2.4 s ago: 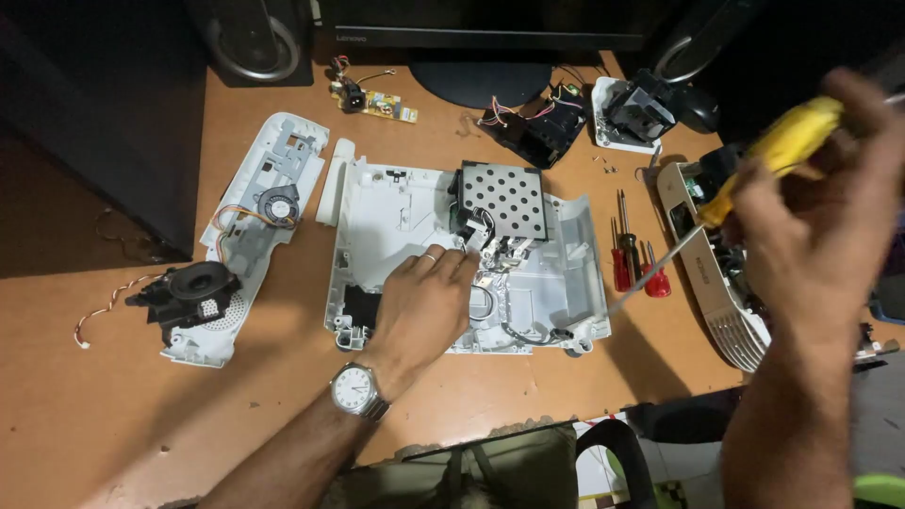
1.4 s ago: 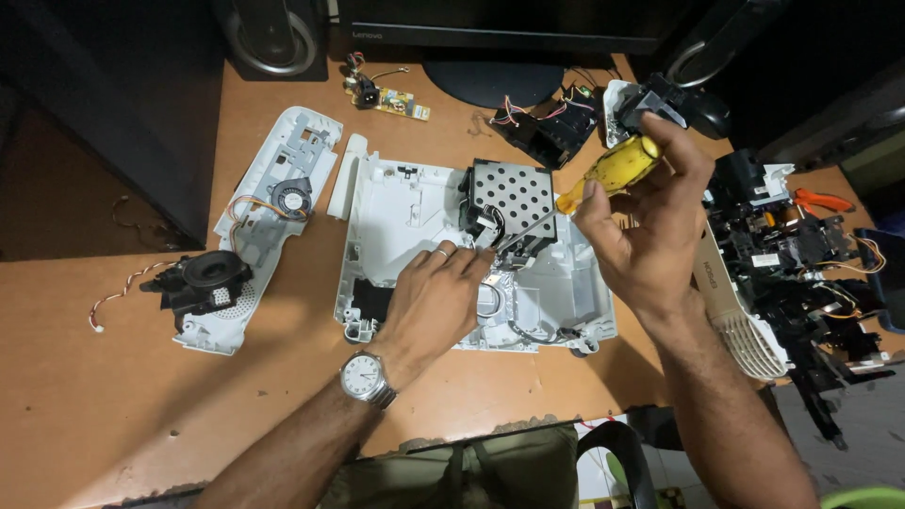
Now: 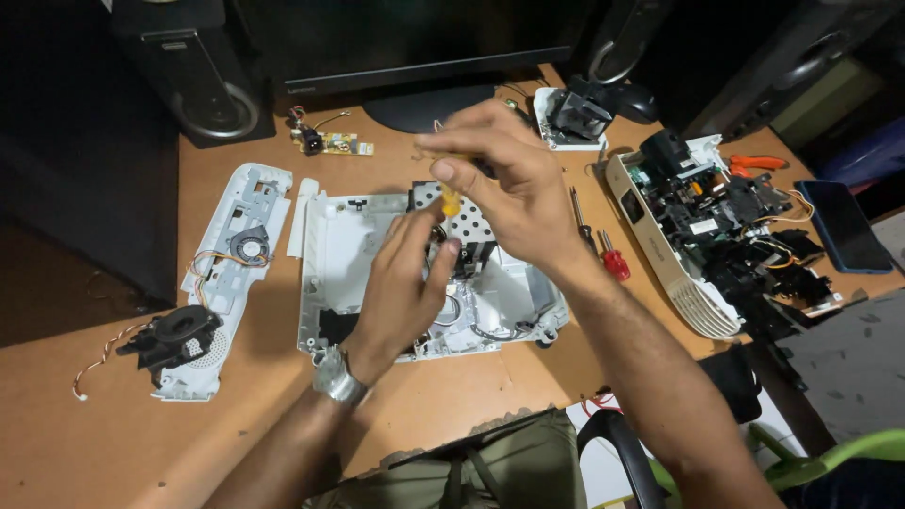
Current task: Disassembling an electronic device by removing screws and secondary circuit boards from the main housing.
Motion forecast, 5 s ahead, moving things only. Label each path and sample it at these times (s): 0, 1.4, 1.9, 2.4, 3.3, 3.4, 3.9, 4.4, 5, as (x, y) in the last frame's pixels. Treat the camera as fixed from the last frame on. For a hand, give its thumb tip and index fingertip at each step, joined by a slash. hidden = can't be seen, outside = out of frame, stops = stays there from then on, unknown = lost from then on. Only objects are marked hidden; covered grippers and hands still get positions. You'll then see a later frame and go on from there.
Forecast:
yellow-handled screwdriver: (450, 201) (478, 169) (476, 173) (499, 190) (572, 180) (572, 181) (748, 133) (713, 178) (744, 178)
left hand: (450, 240)/(448, 204) (411, 233)/(428, 230) (407, 236)/(424, 231) (413, 240)/(427, 236) (443, 270)/(439, 280) (446, 268)/(442, 278) (447, 269)/(445, 275) (562, 177)/(549, 180) (554, 156)/(549, 150)
right hand: (436, 166)/(422, 139) (460, 216)/(460, 197) (455, 226)/(449, 207) (461, 234)/(453, 199) (535, 209)/(568, 139) (535, 211)/(566, 138) (693, 127)/(754, 113) (676, 150)/(715, 167) (726, 163)/(738, 164)

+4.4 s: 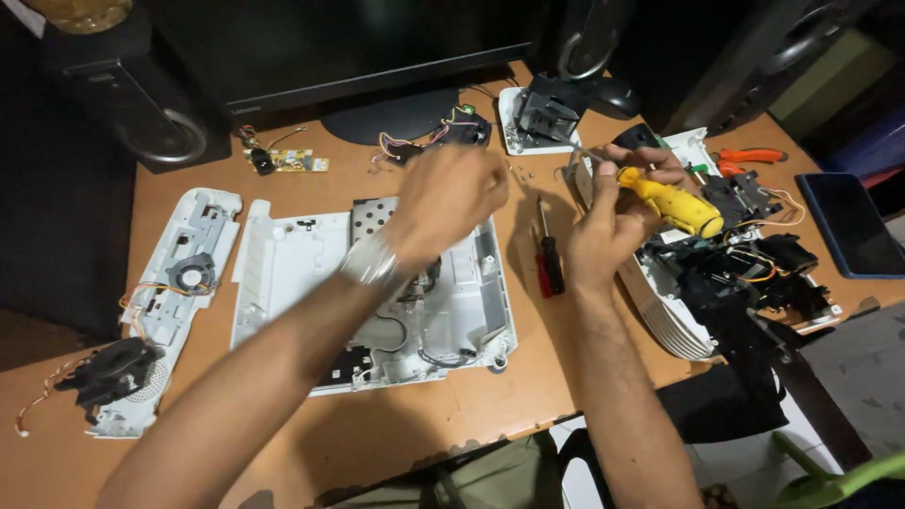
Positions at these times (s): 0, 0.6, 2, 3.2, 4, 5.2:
yellow-handled screwdriver: (653, 192) (690, 191) (419, 208) (396, 212) (401, 199) (447, 179)
left hand: (503, 191)/(493, 194) (517, 162)/(513, 156) (420, 268)/(410, 273) (414, 264)/(409, 257) (440, 248)/(411, 245) (417, 269)/(425, 257)
right hand: (612, 161)/(654, 180) (665, 176)/(684, 174) (397, 224)/(430, 163) (390, 192)/(373, 155) (379, 227)/(390, 170) (436, 235)/(434, 185)

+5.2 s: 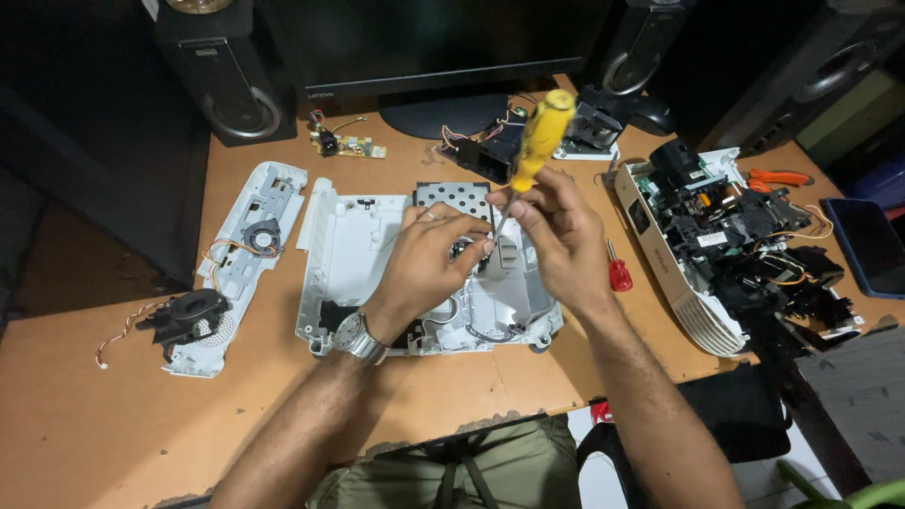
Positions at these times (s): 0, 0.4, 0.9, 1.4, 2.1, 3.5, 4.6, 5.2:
yellow-handled screwdriver: (532, 158) (556, 121) (534, 146) (494, 174) (490, 182) (477, 192) (501, 187) (495, 183)
left hand: (484, 243)/(492, 233) (469, 236)/(479, 229) (473, 232)/(478, 218) (474, 239)/(476, 243) (470, 240)/(478, 241) (457, 229)/(471, 233) (456, 232)/(473, 222) (438, 222)/(452, 212)
right hand: (515, 207)/(520, 163) (518, 172)/(533, 118) (499, 160)/(586, 54) (463, 194)/(504, 115) (472, 186)/(502, 130) (475, 165)/(480, 119) (473, 224)/(497, 182) (471, 229)/(470, 210)

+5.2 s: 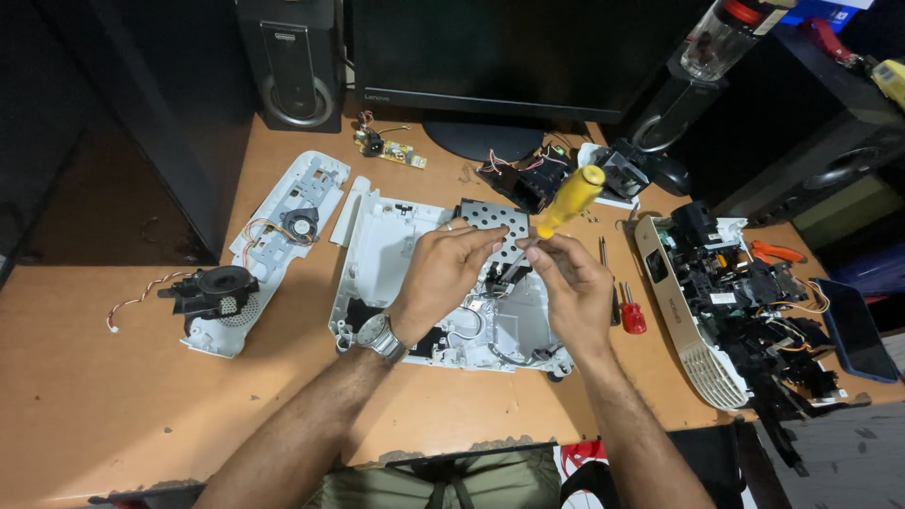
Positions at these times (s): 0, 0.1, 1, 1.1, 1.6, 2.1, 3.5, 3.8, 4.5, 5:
yellow-handled screwdriver: (557, 213) (568, 218) (589, 233) (586, 234) (586, 233) (571, 232) (705, 210) (795, 216) (760, 248) (745, 262)
left hand: (493, 241)/(508, 233) (492, 244)/(507, 236) (504, 253)/(518, 247) (504, 254)/(520, 247) (502, 254)/(519, 249) (502, 254)/(516, 249) (535, 252)/(556, 246) (573, 233)/(587, 228) (588, 217)/(586, 219) (570, 200)/(574, 206)
right hand: (526, 252)/(528, 234) (536, 255)/(533, 234) (551, 259)/(549, 239) (551, 259)/(549, 239) (551, 259)/(548, 240) (525, 260)/(531, 244) (626, 234)/(637, 205) (704, 224)/(717, 207) (705, 240)/(713, 228) (697, 242)/(692, 236)

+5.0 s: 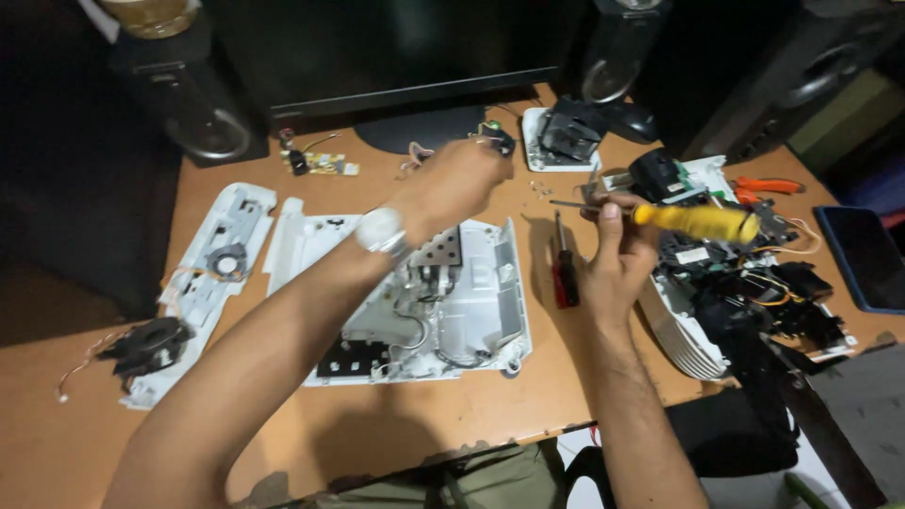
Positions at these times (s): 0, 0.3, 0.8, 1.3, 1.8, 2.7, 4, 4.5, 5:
yellow-handled screwdriver: (670, 218) (610, 267) (507, 261) (503, 240) (539, 277) (536, 451) (498, 308) (483, 395) (450, 415)
white projector base housing with perforated metal shield: (399, 298) (399, 298) (401, 293) (402, 292) (405, 305) (413, 318) (404, 326) (400, 310) (404, 303)
left hand: (487, 180)/(493, 186) (314, 253)/(317, 243) (263, 369)/(248, 346) (249, 369)/(264, 344) (251, 330)/(257, 310) (283, 243)/(303, 230) (307, 342)/(284, 310) (325, 241)/(333, 225) (360, 216)/(370, 208)
right hand: (614, 205)/(611, 199) (580, 213)/(568, 201) (490, 240)/(497, 243) (492, 233)/(496, 238) (526, 260)/(519, 269) (523, 412)/(519, 414) (485, 314)/(474, 309) (473, 398)/(471, 382) (438, 420)/(443, 398)

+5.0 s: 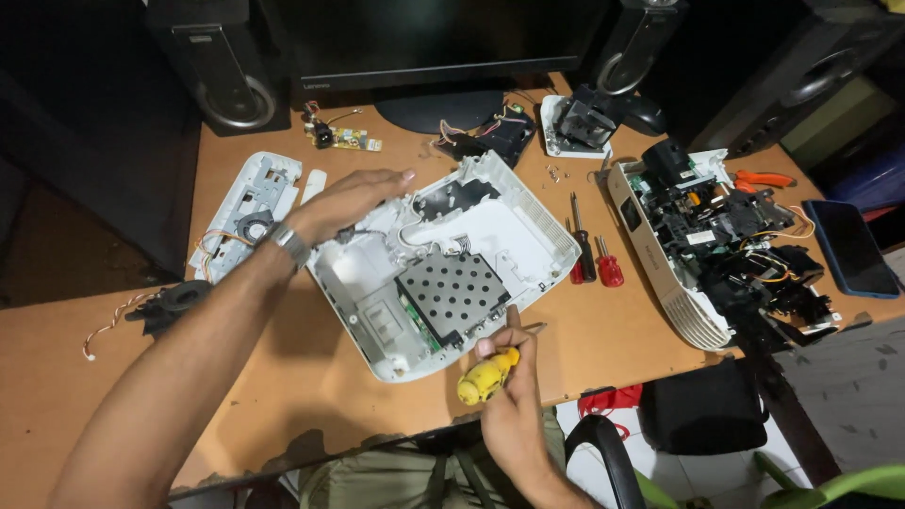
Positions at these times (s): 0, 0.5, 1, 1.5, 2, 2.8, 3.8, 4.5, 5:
yellow-handled screwdriver: (493, 369) (545, 391) (620, 265) (587, 243) (564, 250) (556, 247) (523, 245) (520, 256) (522, 257)
left hand: (415, 178)/(412, 176) (437, 174)/(430, 176) (421, 184)/(431, 175) (438, 206)/(444, 180) (467, 298)/(471, 235) (468, 298)/(470, 237) (467, 299)/(468, 238) (510, 293)/(500, 296) (503, 304)/(489, 306)
right hand: (481, 375)/(488, 353) (519, 382)/(523, 347) (562, 275)/(552, 279) (653, 215)/(571, 235) (619, 230)/(550, 263) (606, 226)/(542, 261) (546, 231)/(535, 221) (560, 225)/(512, 246) (499, 288)/(511, 239)

